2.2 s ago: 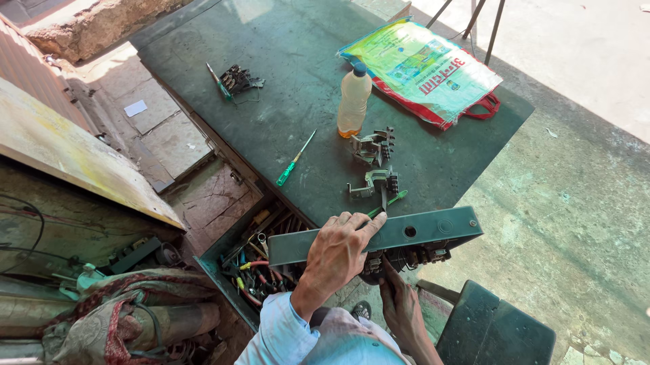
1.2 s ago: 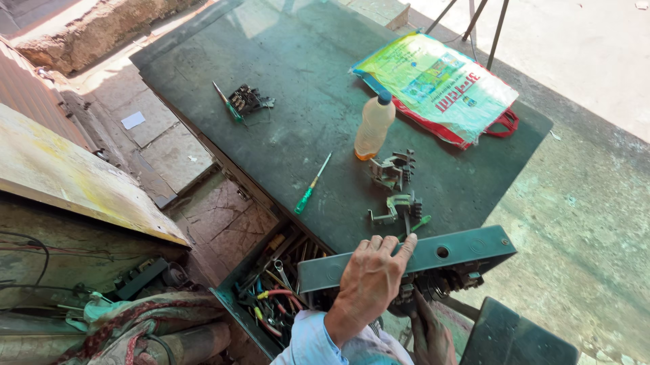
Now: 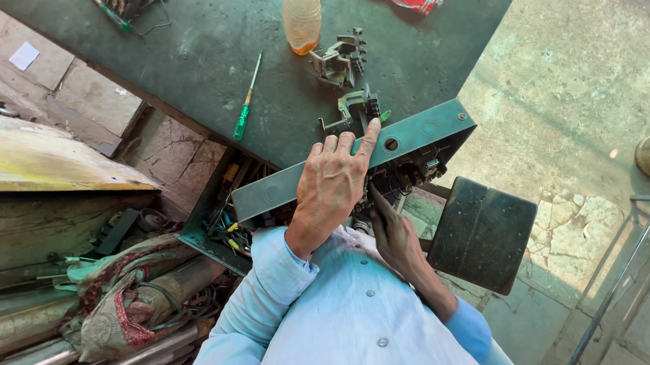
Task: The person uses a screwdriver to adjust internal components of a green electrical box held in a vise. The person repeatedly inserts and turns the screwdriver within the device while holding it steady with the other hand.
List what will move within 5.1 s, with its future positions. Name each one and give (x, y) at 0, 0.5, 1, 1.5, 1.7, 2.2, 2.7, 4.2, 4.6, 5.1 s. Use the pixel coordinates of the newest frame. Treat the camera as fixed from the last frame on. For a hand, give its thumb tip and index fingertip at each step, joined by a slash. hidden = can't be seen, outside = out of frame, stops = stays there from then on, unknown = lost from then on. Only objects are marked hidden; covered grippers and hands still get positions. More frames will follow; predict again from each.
green metal electrical box: (372, 163) (378, 162) (379, 163) (380, 161) (382, 163) (381, 164) (387, 165) (382, 174) (378, 164) (379, 169)
flat dark metal hand tool: (377, 196) (390, 204) (378, 193) (410, 204) (423, 202) (423, 200) (389, 203) (386, 197) (383, 191) (381, 212)
left hand: (356, 159)/(373, 117) (362, 160)/(379, 116) (362, 161)/(379, 121) (362, 159)/(379, 118) (364, 161)/(382, 119) (366, 159)/(384, 119) (371, 161)/(385, 123) (369, 172)/(383, 132) (365, 158)/(380, 117) (364, 163)/(383, 123)
right hand: (376, 216)/(376, 185) (389, 217)/(384, 192) (379, 212)/(377, 185) (404, 227)/(399, 200) (437, 220)/(420, 192) (433, 218)/(420, 193) (385, 219)/(388, 198) (383, 220)/(384, 191) (383, 215)/(383, 187) (376, 229)/(378, 199)

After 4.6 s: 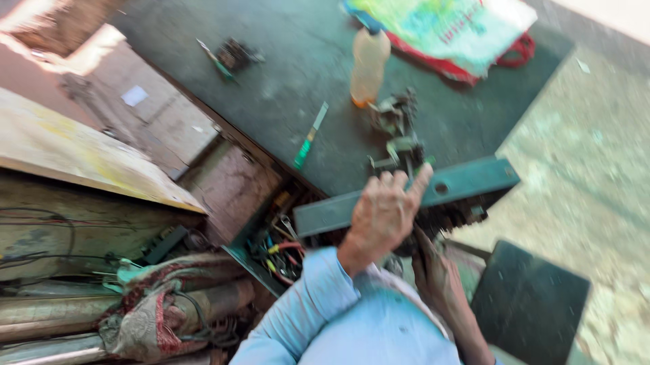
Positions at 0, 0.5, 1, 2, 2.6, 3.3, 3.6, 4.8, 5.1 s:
green metal electrical box: (419, 202) (419, 207) (420, 211) (423, 211) (422, 210) (421, 210) (422, 210) stops
flat dark metal hand tool: (419, 235) (416, 253) (413, 252) (421, 252) (424, 253) (420, 251) (419, 253) (421, 259) (422, 258)
left hand: (408, 195)/(425, 163) (407, 201)/(426, 168) (408, 205)/(424, 173) (409, 210)/(424, 176) stops
right hand: (418, 258)/(419, 231) (411, 269)/(414, 241) (406, 264)/(407, 242) (413, 263)/(413, 239) (416, 261)/(417, 240) (415, 265)/(414, 244) (415, 267)/(415, 246) (415, 264)/(415, 242) (414, 261)/(415, 239)

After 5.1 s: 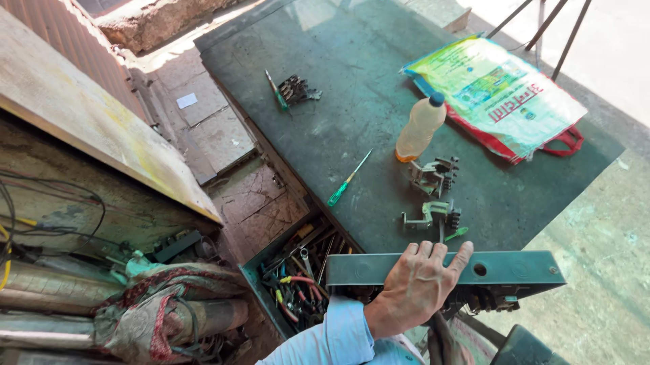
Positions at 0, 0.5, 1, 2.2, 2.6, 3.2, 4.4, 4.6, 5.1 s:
green metal electrical box: (458, 277) (457, 275) (457, 270) (455, 260) (454, 260) (453, 262) (449, 255) (449, 253) (456, 256)
flat dark metal hand tool: (439, 319) (439, 315) (438, 318) (452, 325) (440, 311) (437, 313) (481, 313) (466, 312) (438, 306)
left hand: (443, 273)/(466, 240) (445, 272)/(465, 240) (444, 265)/(463, 232) (444, 253)/(466, 223) (445, 257)/(470, 227) (444, 252)/(467, 228) (439, 249)/(462, 222) (440, 244)/(462, 221) (443, 251)/(467, 226)
right hand: (430, 321)/(434, 297) (429, 318)/(432, 295) (430, 329)/(433, 299) (449, 346)/(450, 315) (434, 319)/(438, 292) (431, 318)/(435, 289) (500, 344)/(481, 310) (473, 340)/(466, 311) (430, 317)/(436, 293)

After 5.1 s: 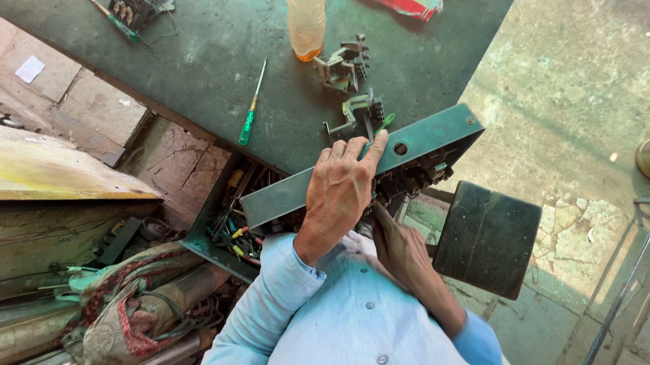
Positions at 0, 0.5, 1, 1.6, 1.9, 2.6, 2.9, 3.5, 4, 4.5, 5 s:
flat dark metal hand tool: (381, 213) (381, 229) (371, 216) (373, 216) (373, 217) (373, 218) (374, 218) (373, 217) (375, 223) (369, 212) (372, 226)
right hand: (376, 226)/(376, 201) (384, 249)/(376, 216) (366, 233)/(362, 212) (367, 233)/(366, 216) (366, 234)/(365, 213) (369, 235)/(367, 213) (368, 233)/(365, 209) (364, 229)/(362, 204) (368, 233)/(364, 204) (363, 232)/(362, 212) (369, 237)/(365, 204)

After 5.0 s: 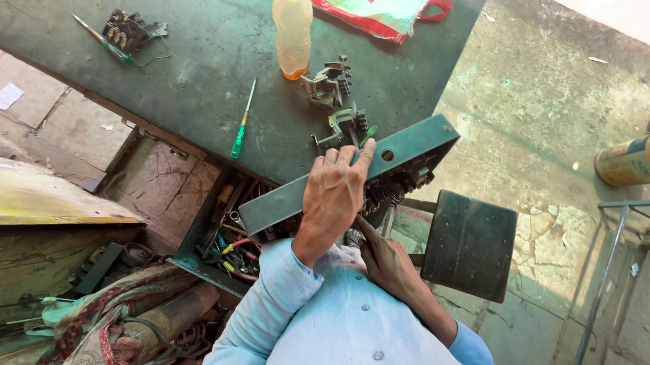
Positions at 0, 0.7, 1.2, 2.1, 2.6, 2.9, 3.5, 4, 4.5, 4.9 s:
left hand: (356, 165)/(368, 133) (360, 166)/(369, 131) (358, 164)/(368, 132) (356, 163)/(367, 131) (354, 177)/(371, 138) (344, 183)/(365, 138) (360, 182)/(375, 140) (361, 176)/(374, 140) (365, 172)/(377, 139) (362, 155)/(372, 123)
right hand: (362, 237)/(356, 206) (362, 237)/(356, 208) (361, 236)/(359, 202) (360, 236)/(358, 204) (359, 237)/(355, 202) (353, 233)/(355, 223) (362, 231)/(359, 216) (362, 230)/(362, 222) (360, 229)/(361, 216) (361, 230)/(360, 203)

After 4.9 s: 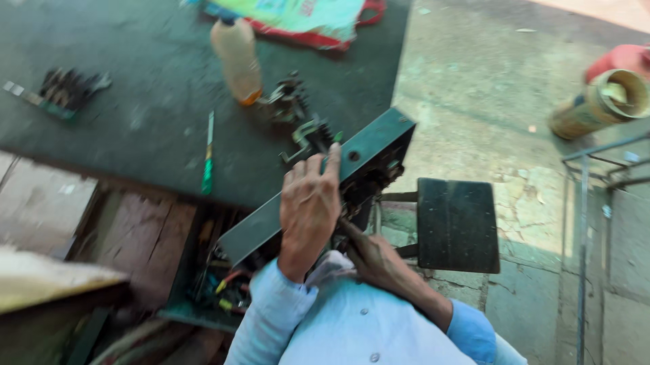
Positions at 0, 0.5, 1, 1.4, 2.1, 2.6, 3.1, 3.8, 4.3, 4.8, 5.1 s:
green metal electrical box: (342, 180) (339, 182) (335, 183) (341, 188) (341, 191) (341, 182) (342, 182) (344, 178) (344, 179) (356, 175) (334, 186)
flat dark metal hand tool: (349, 229) (347, 232) (368, 233) (374, 211) (359, 223) (355, 213) (367, 224) (362, 214) (367, 220) (397, 199) (379, 196)
left hand: (328, 175)/(330, 143) (329, 181)/(331, 146) (326, 181)/(328, 147) (330, 189)/(335, 152) (329, 192)/(333, 151) (329, 183)/(332, 145) (330, 180)/(334, 141) (330, 180)/(333, 144) (331, 179)/(335, 140) (345, 173)/(345, 135) (366, 155)/(371, 119)
right hand: (345, 245)/(338, 218) (347, 251)/(337, 224) (370, 244)/(356, 216) (388, 229)/(369, 211) (363, 243)/(352, 211) (361, 238)/(352, 204) (363, 234)/(351, 202) (367, 236)/(356, 206) (366, 232)/(355, 201) (401, 215)/(391, 192) (385, 218)/(375, 190)

